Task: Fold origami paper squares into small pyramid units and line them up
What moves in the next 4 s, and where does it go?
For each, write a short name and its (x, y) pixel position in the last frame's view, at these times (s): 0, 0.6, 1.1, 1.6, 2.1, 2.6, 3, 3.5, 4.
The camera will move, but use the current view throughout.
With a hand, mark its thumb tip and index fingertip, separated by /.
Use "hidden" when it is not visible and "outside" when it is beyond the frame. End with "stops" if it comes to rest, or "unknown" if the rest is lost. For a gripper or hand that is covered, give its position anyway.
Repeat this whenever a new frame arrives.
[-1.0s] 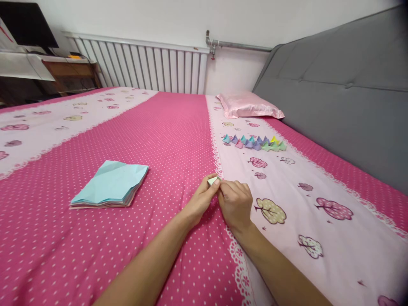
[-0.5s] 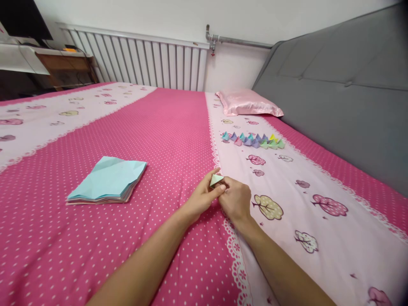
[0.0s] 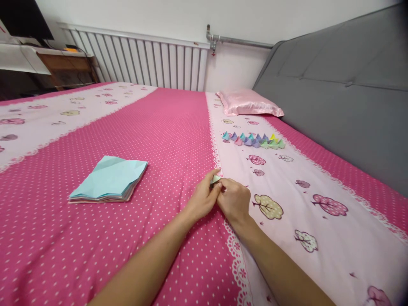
small light green origami unit: (215, 179) (211, 179) (209, 179) (205, 183) (206, 183) (205, 183) (221, 154) (228, 141) (224, 141)
left hand: (220, 184)/(221, 169) (208, 182)/(215, 179) (208, 181)/(215, 178) (201, 182)/(206, 178) (206, 182)/(208, 176) (207, 181)/(210, 179) (203, 173)/(203, 174) (202, 179)/(204, 179) (201, 181)/(204, 180)
right hand: (221, 185)/(217, 189) (215, 185)/(212, 185) (215, 184)/(212, 183) (211, 190)/(208, 176) (214, 188)/(211, 189) (211, 187)/(210, 186) (223, 159)/(225, 159) (231, 141)/(231, 142) (228, 141)/(227, 142)

